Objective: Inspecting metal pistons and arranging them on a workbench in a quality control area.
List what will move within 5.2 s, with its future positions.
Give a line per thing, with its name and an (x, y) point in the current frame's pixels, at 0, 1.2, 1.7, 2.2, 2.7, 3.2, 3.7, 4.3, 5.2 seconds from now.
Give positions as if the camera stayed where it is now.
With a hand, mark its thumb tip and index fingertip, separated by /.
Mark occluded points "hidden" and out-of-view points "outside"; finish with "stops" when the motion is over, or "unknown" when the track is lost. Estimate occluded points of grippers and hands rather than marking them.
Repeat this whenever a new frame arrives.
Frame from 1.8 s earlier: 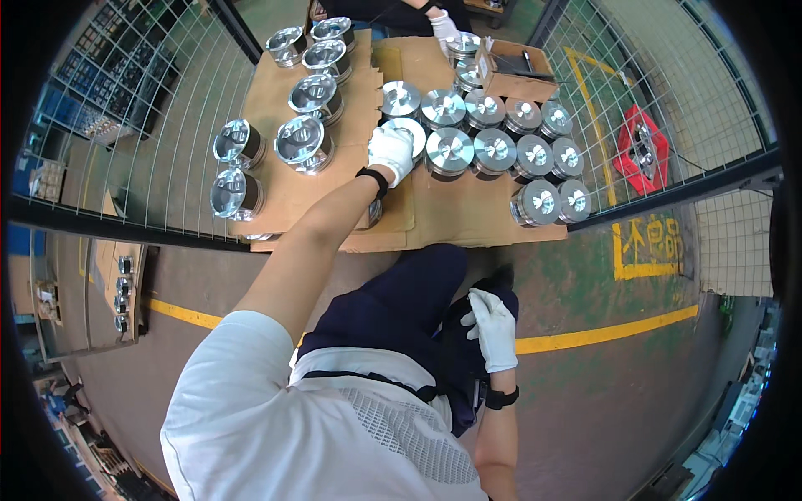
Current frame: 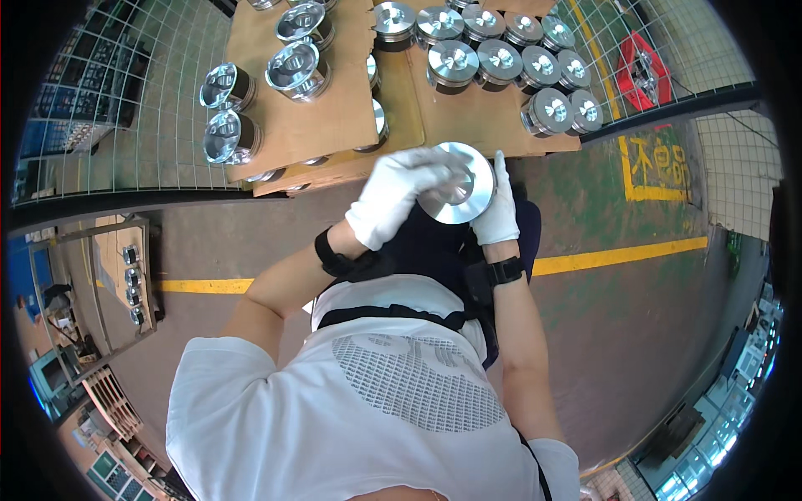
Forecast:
silver metal piston: (456, 183) (457, 172) (449, 169) (435, 162) (423, 180) (416, 190) (406, 186) (315, 129) (302, 121)
left hand: (446, 173)/(458, 160) (420, 137)/(448, 152) (421, 141)/(439, 149) (407, 129)/(439, 145) (398, 133)/(431, 154) (396, 135)/(425, 159) (387, 202)/(369, 168) (305, 144)/(315, 136) (378, 110)/(376, 123)
right hand: (506, 165)/(479, 152) (494, 150)/(486, 133) (475, 146)/(474, 126) (454, 164)/(478, 182) (482, 146)/(476, 137) (435, 180)/(434, 182) (429, 184)/(430, 181) (432, 177)/(429, 176) (444, 183)/(440, 183)

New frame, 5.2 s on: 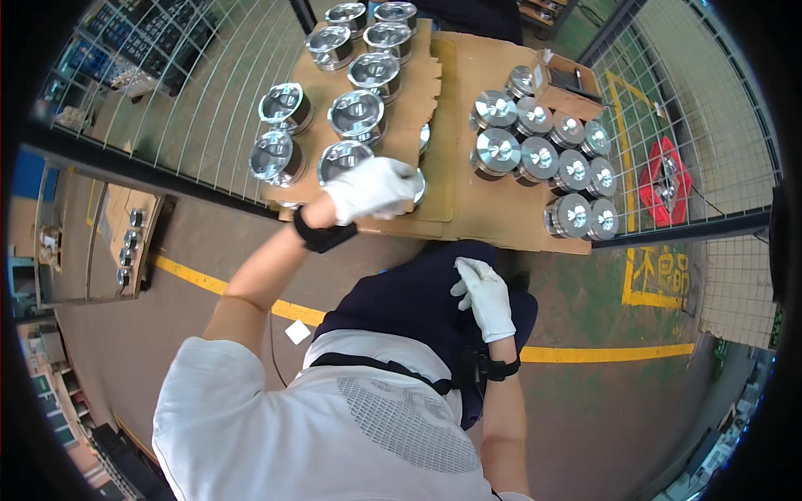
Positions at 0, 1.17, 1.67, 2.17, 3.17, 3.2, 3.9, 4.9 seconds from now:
silver metal piston: (495, 153) (493, 236) (495, 289) (483, 281) (482, 269) (479, 269) (479, 282) (461, 292)
left hand: (424, 187)/(417, 196) (476, 268)/(479, 248) (477, 282)/(484, 265) (459, 252)/(471, 251) (463, 232)/(476, 250) (462, 229)/(476, 248) (466, 246)/(477, 259) (440, 293)/(442, 253)
right hand: (461, 265)/(456, 264) (523, 275)/(511, 270) (513, 278)/(503, 256) (539, 263)/(516, 244) (518, 256)/(512, 241) (515, 260)/(510, 244) (505, 268)/(500, 244) (474, 291)/(477, 284)

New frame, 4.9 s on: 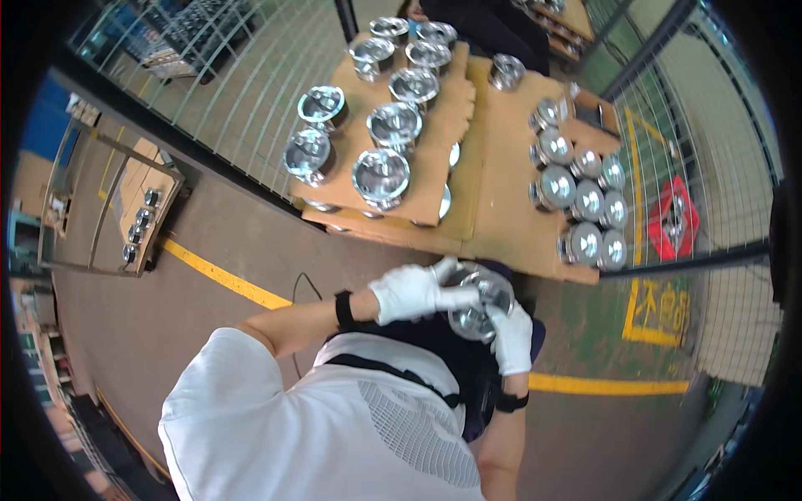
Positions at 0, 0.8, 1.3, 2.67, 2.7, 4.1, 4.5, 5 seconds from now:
silver metal piston: (479, 304) (449, 178) (495, 173) (510, 133) stops
silver metal piston: (553, 188) (553, 188) (553, 188) (553, 188) (553, 188) (504, 315) (492, 306) (499, 297)
left hand: (459, 304)/(463, 266) (435, 192)/(443, 199) (483, 180)/(485, 190) (535, 165)/(534, 156) (544, 192)/(545, 178) (513, 323)/(530, 307) (496, 270)/(507, 273) (488, 260)/(495, 273)
right hand: (489, 306)/(490, 300) (529, 288)/(518, 281) (528, 291)/(517, 289) (558, 324)/(549, 323) (558, 325)/(550, 322) (528, 307)/(535, 285) (532, 291)/(513, 275) (553, 289)/(536, 271)

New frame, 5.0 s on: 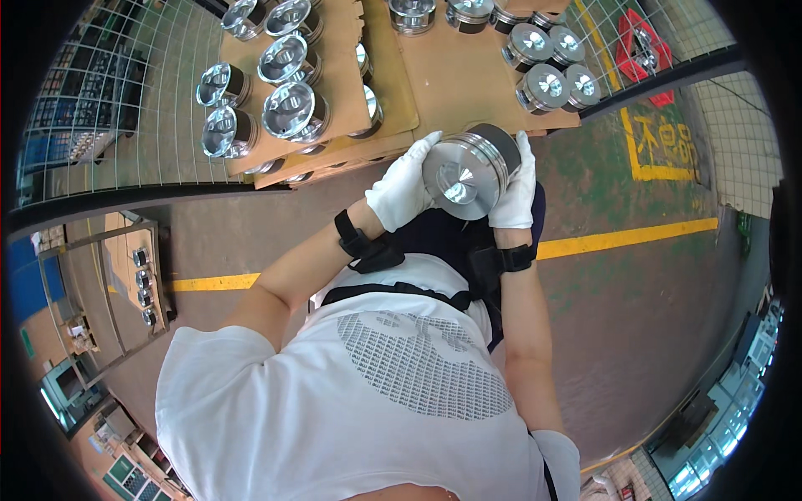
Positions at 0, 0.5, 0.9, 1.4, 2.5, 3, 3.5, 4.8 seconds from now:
silver metal piston: (471, 172) (470, 159) (454, 150) (464, 174) (462, 152) (437, 70) (414, 56) (425, 48)
silver metal piston: (541, 89) (541, 89) (541, 89) (541, 89) (541, 89) (541, 89) (541, 89) (528, 125)
left hand: (433, 136)/(451, 147) (440, 136)/(444, 132) (422, 114)/(461, 136) (442, 132)/(462, 147) (454, 155)/(429, 142) (428, 77)/(436, 83) (407, 61)/(408, 65) (522, 158)/(523, 138)
right hand: (523, 141)/(497, 129) (510, 141)/(517, 115) (478, 156)/(487, 162) (493, 156)/(476, 128) (483, 154)/(480, 159) (496, 146)/(495, 143) (538, 172)/(530, 170) (560, 162)/(543, 163)

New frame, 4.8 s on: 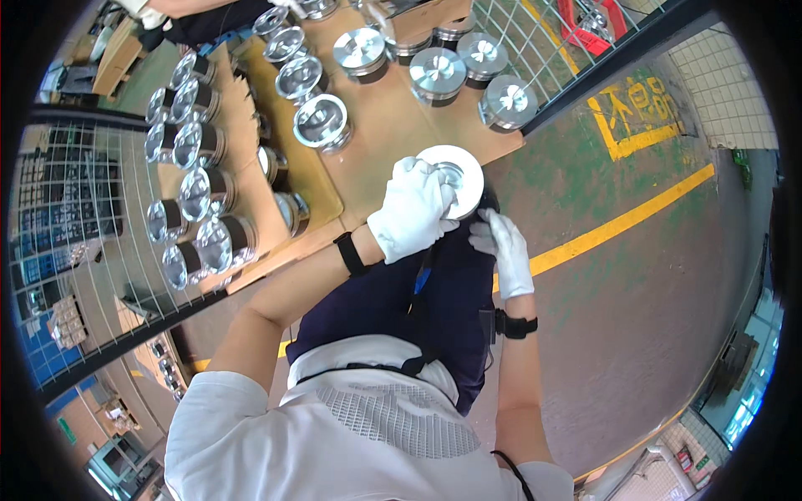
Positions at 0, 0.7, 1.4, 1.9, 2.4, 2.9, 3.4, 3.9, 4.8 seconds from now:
silver metal piston: (449, 182) (406, 255) (391, 260) (391, 260) (395, 260) (398, 255) (395, 260) (374, 262) (368, 270)
left hand: (447, 226)/(442, 204) (409, 305)/(405, 277) (381, 307)/(388, 289) (353, 238)/(410, 253) (350, 233)/(390, 242) (356, 233)/(393, 239) (387, 276)/(340, 218) (331, 234)/(373, 232) (334, 229)/(383, 240)
right hand: (495, 214)/(480, 214) (447, 224)/(415, 220) (442, 223)/(419, 215) (442, 225)/(422, 208) (421, 226)/(420, 195) (449, 207)/(426, 198) (441, 233)/(450, 198) (425, 237)/(422, 224) (425, 215)/(426, 228)

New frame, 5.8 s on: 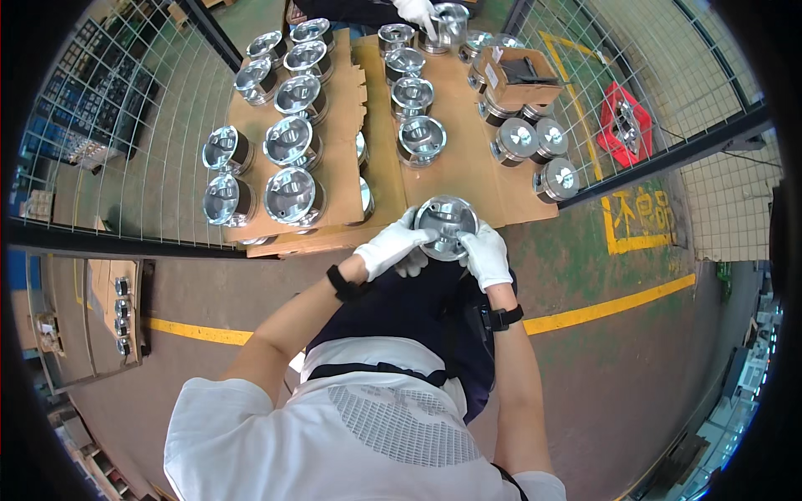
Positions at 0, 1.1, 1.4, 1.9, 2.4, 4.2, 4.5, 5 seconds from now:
silver metal piston: (446, 227) (429, 186) stops
silver metal piston: (514, 143) (514, 143) (514, 143) (511, 143) (487, 203) (449, 253) (458, 249) (456, 252)
left hand: (424, 235)/(422, 209) (414, 206)/(420, 215) (400, 238)/(405, 247) (411, 238)/(412, 244) (455, 184)/(472, 192) (421, 218)/(447, 225) (426, 214)/(456, 221) (434, 220)/(453, 232)
right hand: (459, 232)/(459, 230) (526, 206)/(526, 207) (521, 170)/(531, 165) (506, 153)/(511, 151) (465, 228)/(490, 214) (506, 219)/(477, 211) (492, 236)/(493, 212) (489, 214)/(474, 221)

